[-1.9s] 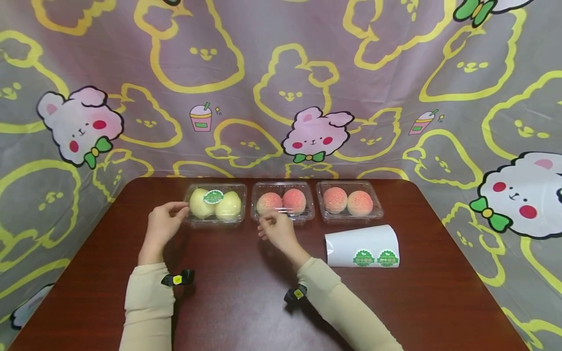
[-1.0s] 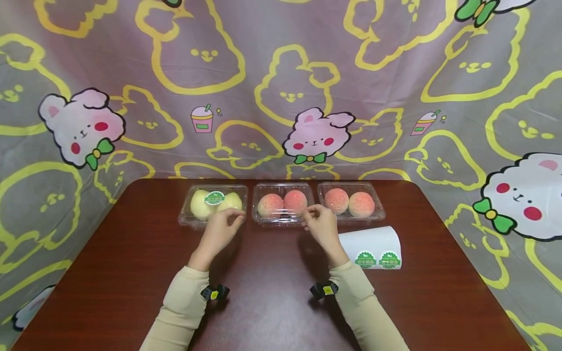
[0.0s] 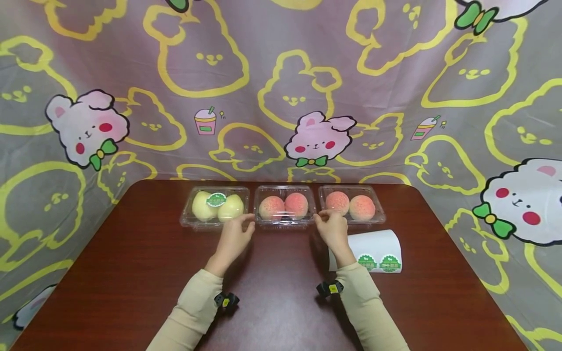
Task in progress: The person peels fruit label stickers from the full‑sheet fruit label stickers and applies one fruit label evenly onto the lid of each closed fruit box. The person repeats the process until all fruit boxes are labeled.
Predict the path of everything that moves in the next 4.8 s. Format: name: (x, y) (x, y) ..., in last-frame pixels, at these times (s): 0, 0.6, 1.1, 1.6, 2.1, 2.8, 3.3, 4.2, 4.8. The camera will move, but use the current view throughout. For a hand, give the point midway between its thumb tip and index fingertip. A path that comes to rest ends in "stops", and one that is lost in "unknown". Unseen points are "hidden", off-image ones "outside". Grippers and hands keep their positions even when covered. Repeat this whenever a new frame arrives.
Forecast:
clear plastic box of two peaches: (284, 206) (285, 207) (285, 212) (285, 213) (285, 217) (285, 223) (285, 224) (284, 234) (284, 242)
left hand: (254, 220) (254, 221) (253, 223) (250, 224) (250, 226) (249, 229) (249, 229) (249, 237) (248, 247)
right hand: (316, 215) (317, 214) (317, 218) (319, 222) (319, 226) (319, 225) (317, 225) (318, 234) (319, 244)

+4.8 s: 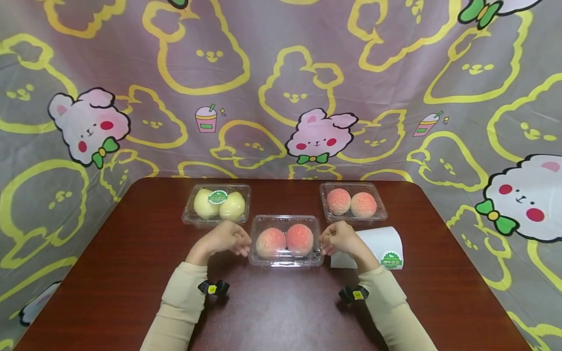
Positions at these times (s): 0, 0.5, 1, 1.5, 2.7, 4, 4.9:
curled white sticker sheet: (370, 246) (370, 246) (370, 246) (370, 246) (366, 247) (367, 241) (369, 219)
round green fruit label: (369, 259) (369, 259) (369, 259) (369, 259) (369, 259) (367, 249) (366, 227)
left hand: (250, 245) (248, 247) (245, 239) (246, 235) (250, 227) (250, 224) (252, 220)
right hand: (321, 242) (320, 244) (331, 236) (355, 227) (399, 231) (392, 233) (395, 208)

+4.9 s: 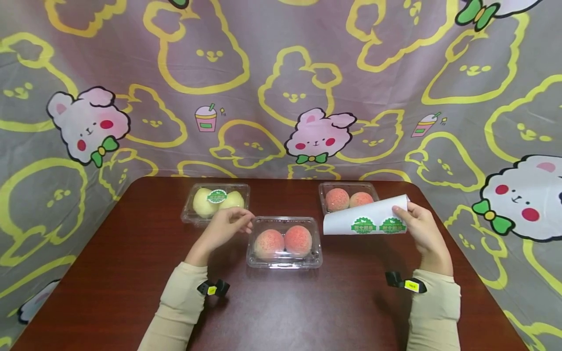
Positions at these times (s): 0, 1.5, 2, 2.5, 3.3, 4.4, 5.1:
curled white sticker sheet: (367, 217) (323, 206) (316, 205) (313, 204) (315, 201) (317, 194) (314, 192)
round green fruit label: (364, 225) (320, 212) (313, 211) (310, 208) (300, 207) (292, 209) (288, 208)
left hand: (251, 219) (278, 212) (274, 210) (271, 203) (276, 205) (283, 209) (278, 207)
right hand: (392, 207) (349, 195) (336, 200) (333, 202) (324, 201) (317, 203) (312, 203)

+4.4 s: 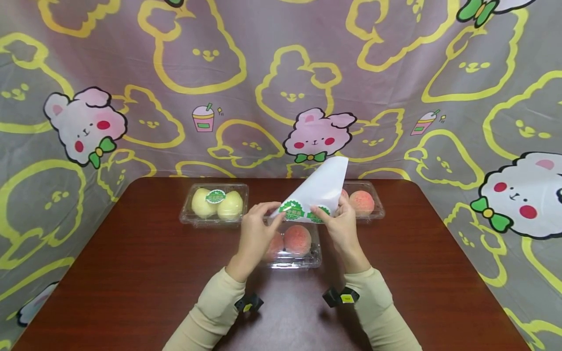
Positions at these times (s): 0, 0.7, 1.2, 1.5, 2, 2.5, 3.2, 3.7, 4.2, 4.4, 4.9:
curled white sticker sheet: (316, 194) (313, 193) (308, 195) (301, 196) (292, 203) (294, 204) (298, 205) (299, 207) (304, 205) (307, 207) (315, 203)
round green fruit label: (292, 210) (287, 209) (284, 211) (282, 210) (284, 210) (289, 211) (295, 211) (297, 213) (301, 215) (301, 217) (295, 206)
left hand: (283, 209) (277, 208) (273, 207) (271, 207) (274, 208) (278, 209) (285, 213) (288, 215) (291, 218) (292, 218) (285, 212)
right hand: (316, 203) (311, 203) (308, 206) (306, 207) (312, 205) (316, 203) (322, 200) (325, 198) (327, 197) (330, 197) (334, 196)

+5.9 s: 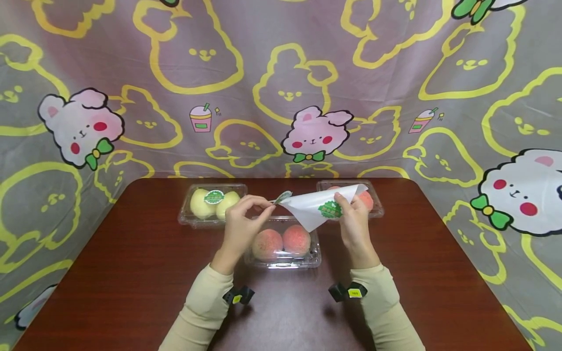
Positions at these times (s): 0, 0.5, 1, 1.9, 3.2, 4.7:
curled white sticker sheet: (319, 206) (303, 209) (279, 211) (214, 239) (203, 249) (207, 245)
round green fruit label: (283, 197) (266, 194) (229, 185) (206, 183) (177, 185) (212, 192)
left hand: (272, 207) (253, 203) (216, 196) (193, 195) (163, 195) (198, 198)
right hand: (335, 192) (319, 197) (291, 200) (229, 232) (220, 245) (242, 231)

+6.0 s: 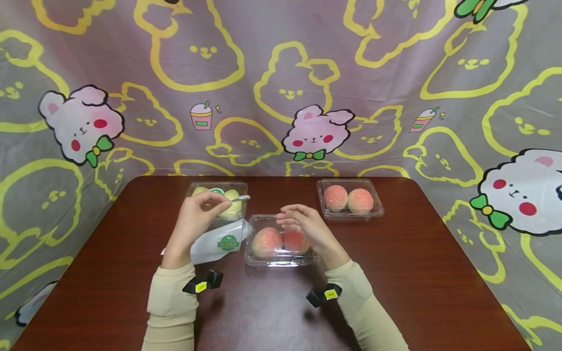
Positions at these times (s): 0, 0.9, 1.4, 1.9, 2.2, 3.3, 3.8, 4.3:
round green fruit label: (240, 198) (256, 206) (267, 214) (281, 222) (284, 224) (283, 232) stops
left hand: (228, 204) (244, 208) (255, 215) (269, 222) (272, 224) (275, 230) stops
right hand: (283, 212) (315, 211) (318, 219) (317, 225) stops

